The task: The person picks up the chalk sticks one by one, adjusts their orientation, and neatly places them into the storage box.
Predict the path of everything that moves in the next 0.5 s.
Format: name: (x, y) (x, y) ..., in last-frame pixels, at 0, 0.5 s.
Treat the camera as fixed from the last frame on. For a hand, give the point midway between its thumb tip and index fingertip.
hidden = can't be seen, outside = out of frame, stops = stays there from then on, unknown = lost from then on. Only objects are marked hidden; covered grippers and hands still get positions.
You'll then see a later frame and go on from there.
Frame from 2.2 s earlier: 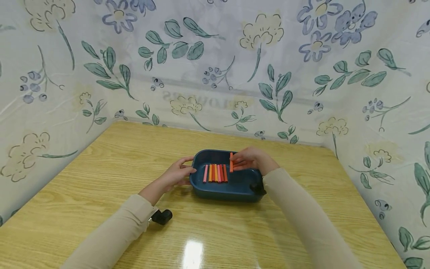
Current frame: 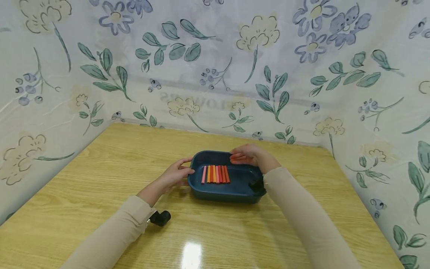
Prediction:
right hand: (221, 151) (230, 151)

